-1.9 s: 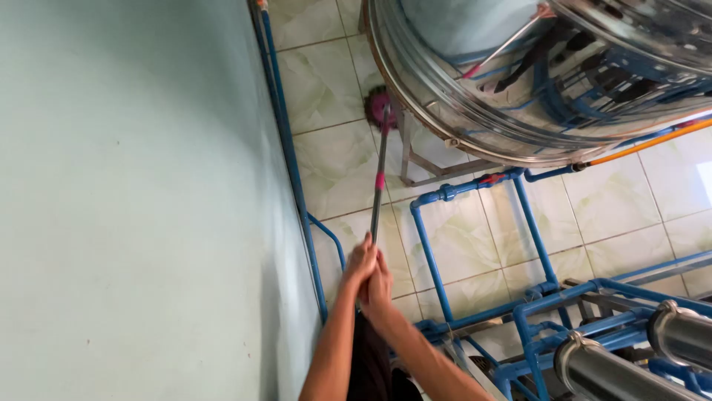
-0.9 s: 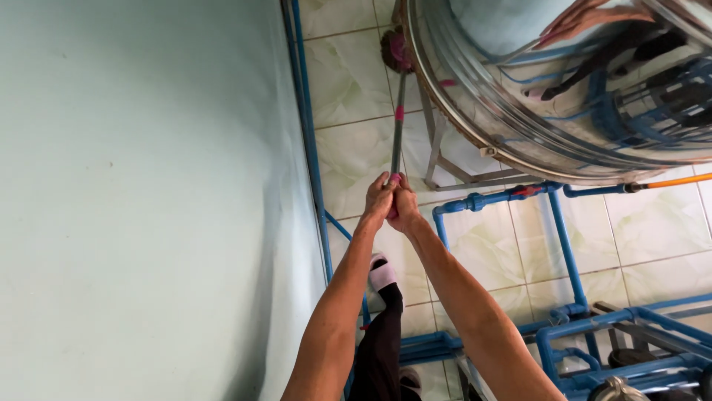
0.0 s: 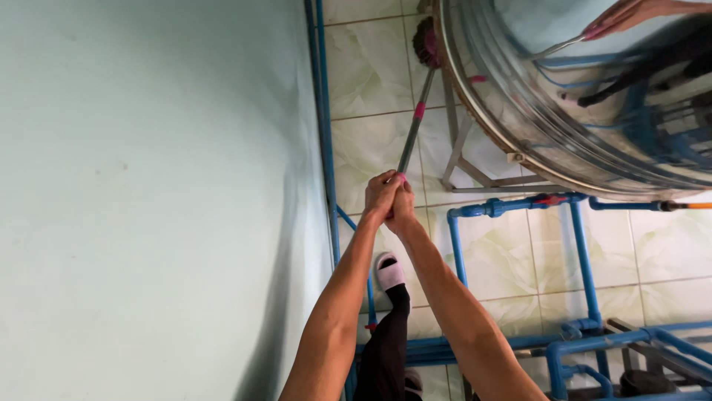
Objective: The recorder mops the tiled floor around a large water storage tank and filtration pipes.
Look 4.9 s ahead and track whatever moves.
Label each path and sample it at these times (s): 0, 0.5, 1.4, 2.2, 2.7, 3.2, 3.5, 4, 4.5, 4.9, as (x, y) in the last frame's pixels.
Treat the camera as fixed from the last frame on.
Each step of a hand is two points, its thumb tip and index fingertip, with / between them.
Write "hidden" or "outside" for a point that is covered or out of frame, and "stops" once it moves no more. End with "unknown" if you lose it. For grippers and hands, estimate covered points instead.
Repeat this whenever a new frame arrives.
pink spin mop with metal handle: (419, 111) (349, 120) (402, 126) (397, 161) (388, 231) (365, 243) (329, 230) (366, 256) (367, 202) (335, 275)
left hand: (399, 178)/(397, 176) (367, 184)/(357, 180) (404, 182)/(395, 180) (389, 220)/(377, 205) (377, 275)/(369, 266) (354, 291)/(346, 288) (329, 283)/(322, 278) (370, 308)/(363, 301) (368, 263)/(373, 271) (372, 333)/(384, 334)
right hand: (399, 180)/(393, 176) (367, 190)/(360, 189) (400, 193)/(399, 182) (386, 226)/(385, 217) (371, 292)/(365, 289) (348, 303)/(344, 305) (322, 286)/(320, 285) (362, 318)/(361, 321) (370, 274)/(374, 264) (377, 362)/(374, 346)

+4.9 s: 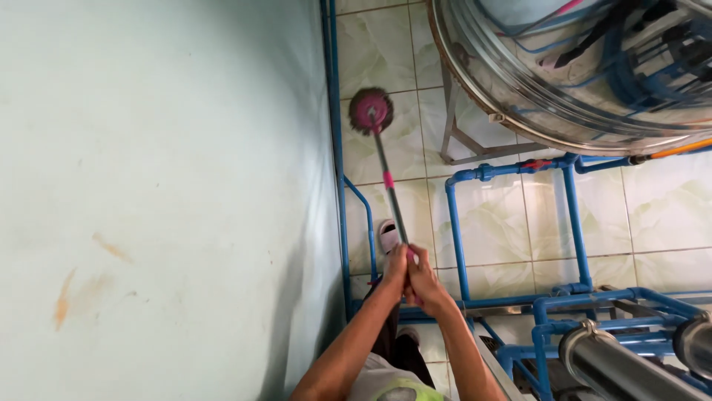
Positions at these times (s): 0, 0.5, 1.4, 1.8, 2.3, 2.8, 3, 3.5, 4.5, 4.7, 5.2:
pink spin mop with metal handle: (388, 179) (378, 166) (399, 184) (415, 213) (461, 80) (451, 148) (457, 147) (465, 94) outside outside outside
left hand: (404, 245)/(413, 251) (402, 215)/(390, 207) (423, 259)/(417, 256) (427, 284)/(422, 282) (414, 172)/(411, 170) (451, 218)/(447, 225) (460, 218)/(439, 200) (444, 149)/(447, 147) outside outside outside
right hand: (411, 255)/(409, 246) (403, 233)/(396, 221) (413, 254)/(406, 250) (428, 300)/(427, 285) (453, 140)/(454, 131) (444, 225)/(439, 216) (455, 221)/(448, 210) (444, 151)/(450, 144) outside outside outside

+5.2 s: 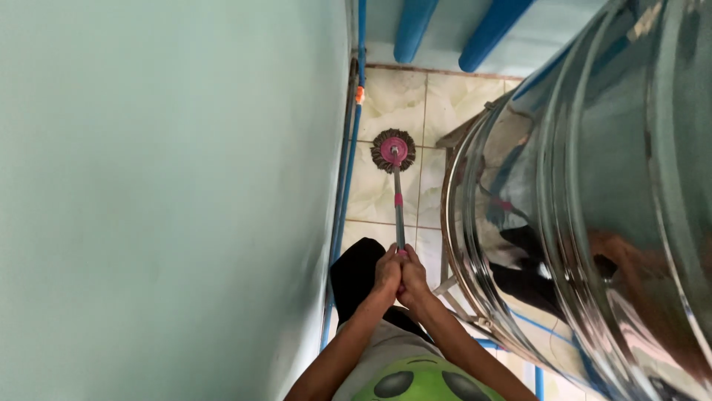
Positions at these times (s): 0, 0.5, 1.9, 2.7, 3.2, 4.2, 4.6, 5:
pink spin mop with metal handle: (398, 200) (400, 140) (425, 92) (439, 90) (451, 105) (441, 83) (395, 96) (390, 115)
left hand: (399, 253)/(397, 244) (397, 193)/(397, 187) (423, 141)/(423, 147) (433, 138)/(428, 138) (434, 156)/(429, 153) (421, 129)/(418, 127) (389, 151)/(385, 142) (395, 165)/(389, 154)
right hand: (401, 254)/(404, 242) (401, 192)/(404, 186) (431, 128)/(430, 122) (435, 140)/(433, 135) (433, 152)/(431, 147) (403, 132)/(410, 134) (379, 159)/(394, 144) (386, 186)/(395, 167)

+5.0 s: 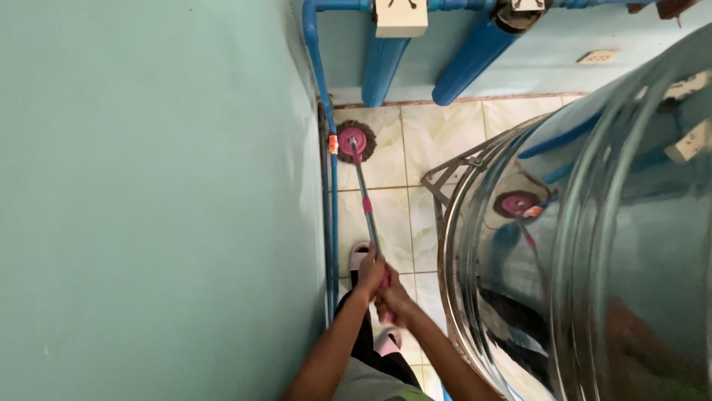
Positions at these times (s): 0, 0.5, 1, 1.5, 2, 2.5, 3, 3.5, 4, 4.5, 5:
pink spin mop with metal handle: (367, 205) (367, 204) (370, 189) (379, 229) (372, 187) (393, 217) (391, 186) (399, 173) (405, 211) (398, 168) (400, 138)
left hand: (382, 255)/(374, 241) (388, 252)/(377, 238) (386, 226)/(376, 211) (407, 279)/(389, 263) (387, 231)/(373, 215) (403, 269)/(389, 250) (403, 238)/(385, 213) (403, 220)/(394, 205) (403, 264)/(391, 247) (382, 217)/(370, 209) (370, 187)/(364, 175)
right hand: (378, 293)/(383, 263) (387, 286)/(390, 260) (389, 242)/(385, 228) (413, 303)/(408, 286) (389, 245)/(386, 235) (402, 292)/(400, 278) (401, 242)/(396, 241) (398, 226)/(396, 217) (405, 279)/(402, 269) (401, 220)/(397, 220) (369, 168)/(363, 171)

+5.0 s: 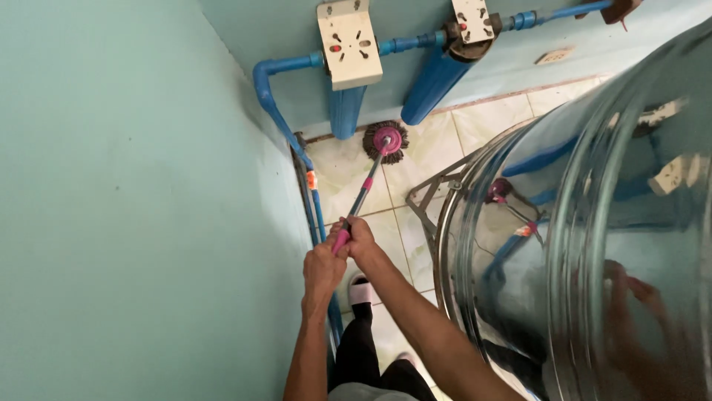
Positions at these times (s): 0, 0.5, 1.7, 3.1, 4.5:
pink spin mop with metal handle: (368, 184) (373, 163) (425, 160) (440, 131) (415, 166)
left hand: (347, 246)/(339, 233) (341, 218)/(336, 205) (401, 205)/(401, 200) (419, 163)/(418, 167) (392, 217)/(391, 216)
right hand: (344, 213)/(339, 217) (352, 195)/(345, 200) (403, 195)/(400, 197) (419, 173)/(411, 173) (390, 213)/(384, 217)

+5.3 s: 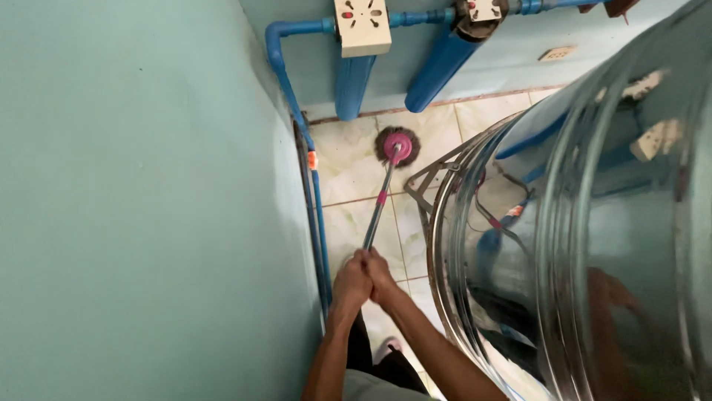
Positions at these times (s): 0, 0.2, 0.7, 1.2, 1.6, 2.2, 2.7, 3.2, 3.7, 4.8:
pink spin mop with metal handle: (382, 197) (386, 199) (385, 242) (378, 285) (379, 212) (375, 259) (358, 219) (358, 238) (364, 238) (382, 205)
left hand: (368, 259)/(367, 251) (374, 255)/(371, 251) (382, 281)/(371, 268) (402, 333)/(396, 334) (403, 245)/(397, 252) (403, 301)/(398, 302) (384, 248)/(378, 252) (391, 275)/(380, 275) (393, 271)/(388, 275) (401, 243)/(394, 246)
right hand: (364, 249)/(359, 249) (366, 248)/(364, 248) (386, 301)/(384, 299) (401, 343)/(402, 340) (400, 251)/(399, 260) (404, 320)/(399, 309) (382, 264)/(376, 257) (390, 292)/(385, 284) (393, 288)/(389, 277) (400, 250)/(395, 254)

